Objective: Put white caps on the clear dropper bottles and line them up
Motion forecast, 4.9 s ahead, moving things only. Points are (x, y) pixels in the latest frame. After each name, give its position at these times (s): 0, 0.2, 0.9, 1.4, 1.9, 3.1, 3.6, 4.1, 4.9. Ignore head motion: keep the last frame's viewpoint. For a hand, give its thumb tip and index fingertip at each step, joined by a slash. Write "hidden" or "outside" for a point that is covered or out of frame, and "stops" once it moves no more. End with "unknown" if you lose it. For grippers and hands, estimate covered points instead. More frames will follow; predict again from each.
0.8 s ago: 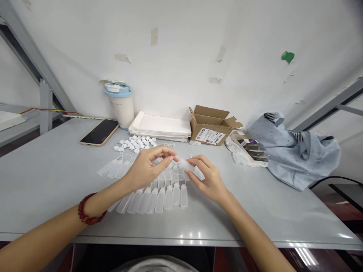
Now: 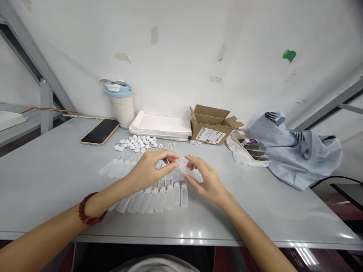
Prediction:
clear dropper bottle: (186, 166) (187, 169) (185, 172) (190, 169) (195, 193) (191, 197) stops
clear dropper bottle: hidden hidden hidden hidden hidden hidden (237, 155) (231, 154) (217, 155)
left hand: (177, 163)/(180, 161) (178, 165)/(181, 167) (180, 171)/(182, 168) (181, 169)/(181, 148) (180, 173)/(186, 160) (163, 150)/(167, 150) (167, 150)/(170, 147) (170, 148)/(172, 147) (167, 147)/(167, 146)
right hand: (186, 174)/(184, 157) (185, 175)/(182, 161) (183, 178)/(179, 164) (187, 170)/(189, 166) (193, 188)/(197, 191) (219, 150)/(216, 153) (238, 159)/(233, 154) (230, 155)/(227, 153) (211, 154)/(211, 148)

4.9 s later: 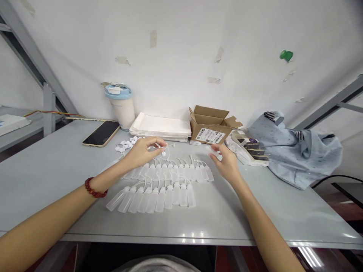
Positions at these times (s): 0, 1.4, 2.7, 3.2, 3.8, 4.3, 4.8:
clear dropper bottle: (217, 155) (180, 173) (181, 174) (198, 182) (198, 195) (196, 195) (198, 197)
left hand: (167, 148)/(167, 147) (180, 166)/(180, 170) (182, 174)/(183, 174) (177, 162)/(178, 166) (176, 160)/(177, 166) (176, 161)/(177, 168) (175, 159)/(174, 168)
right hand: (211, 154)/(210, 148) (185, 177)/(176, 168) (183, 180)/(182, 173) (196, 180)/(198, 177) (200, 192)/(201, 191) (197, 189)/(198, 193) (199, 181)/(204, 188)

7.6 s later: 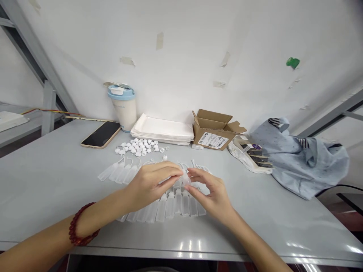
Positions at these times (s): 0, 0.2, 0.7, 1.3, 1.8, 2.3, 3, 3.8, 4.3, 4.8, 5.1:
clear dropper bottle: (185, 180) (184, 183) (186, 180) (187, 188) (188, 186) (211, 191) (207, 202) (207, 204) stops
left hand: (178, 176)/(184, 177) (177, 176)/(185, 179) (176, 181)/(188, 184) (178, 182)/(192, 182) (178, 183)/(192, 185) (172, 174)/(183, 174) (172, 177)/(181, 179) (172, 175)/(178, 177) (163, 146)/(168, 149) (162, 147)/(168, 151) (157, 144)/(158, 147)
right hand: (186, 188)/(187, 171) (184, 192)/(183, 173) (187, 186)/(185, 174) (187, 185)/(186, 178) (187, 185)/(187, 177) (208, 186)/(207, 187) (209, 197)/(207, 197) (209, 190)/(214, 201) (213, 158)/(212, 166) (202, 150)/(194, 148) (204, 152)/(198, 150)

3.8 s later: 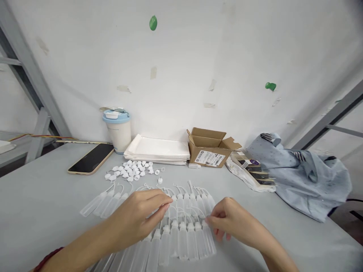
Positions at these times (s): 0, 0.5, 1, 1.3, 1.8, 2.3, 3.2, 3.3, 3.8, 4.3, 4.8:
clear dropper bottle: (195, 166) (195, 166) (194, 165) (197, 168) (182, 183) (170, 198) (176, 200) (176, 201) (173, 207) stops
left hand: (166, 205)/(173, 206) (158, 169)/(163, 170) (157, 169)/(164, 173) (151, 167)/(152, 170) (159, 182)/(159, 184) (162, 193)/(166, 193) (164, 194)/(169, 195) (167, 197)/(170, 197) (170, 198)/(171, 199) (170, 199)/(170, 196) (171, 201)/(172, 198)
right hand: (210, 220)/(218, 235) (211, 180)/(211, 188) (199, 169)/(191, 167) (202, 171)/(196, 170) (189, 191)/(194, 196) (179, 207)/(179, 212) (178, 207)/(177, 197) (177, 207)/(176, 196) (170, 218)/(171, 193) (172, 217)/(169, 195) (174, 216)/(170, 195)

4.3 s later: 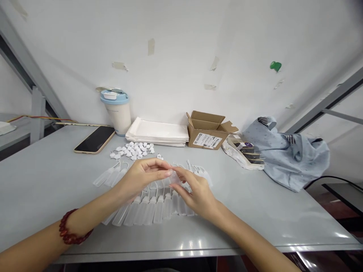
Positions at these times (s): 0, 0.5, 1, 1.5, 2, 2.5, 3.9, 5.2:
clear dropper bottle: (175, 178) (175, 176) (176, 177) (176, 179) (211, 169) (202, 172) (180, 176) (181, 179)
left hand: (172, 171)/(171, 170) (172, 173)/(173, 171) (173, 173)/(174, 174) (175, 177)/(175, 176) (173, 172)/(175, 172) (154, 155)/(156, 155) (174, 168)/(171, 174) (175, 179)/(177, 178)
right hand: (173, 185)/(170, 168) (175, 184)/(171, 168) (175, 183)/(172, 171) (175, 184)/(175, 176) (206, 167)/(210, 170) (195, 166)/(197, 165) (178, 182)/(179, 172) (182, 178)/(181, 168)

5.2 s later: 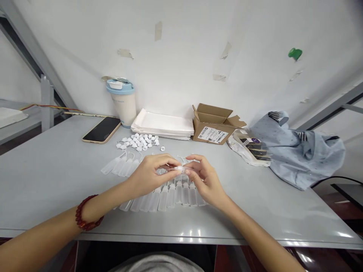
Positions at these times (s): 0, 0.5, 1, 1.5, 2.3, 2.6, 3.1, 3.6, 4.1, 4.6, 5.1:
clear dropper bottle: (186, 170) (187, 171) (187, 171) (187, 168) (188, 166) (187, 169) (186, 173) (188, 171) (186, 174) (185, 173) (209, 146)
white bottle cap: (180, 168) (178, 168) (180, 170) (178, 166) (179, 163) (178, 166) (176, 172) (178, 171) (177, 173) (177, 172) (203, 140)
left hand: (180, 170)/(182, 169) (180, 166)/(181, 169) (183, 173)/(182, 171) (183, 166)/(177, 174) (180, 168)/(179, 173) (180, 167)/(179, 177) (179, 174)/(176, 180) (179, 171)/(181, 172) (179, 173)/(168, 191) (178, 175)/(167, 185) (162, 151)/(168, 150)
right hand: (187, 170)/(186, 160) (185, 175)/(180, 167) (189, 165)/(187, 169) (188, 172)/(183, 166) (190, 170)/(186, 164) (190, 171)/(185, 166) (187, 178)/(182, 168) (189, 172)/(183, 167) (190, 177)/(183, 170) (186, 168)/(182, 176) (208, 147)/(206, 141)

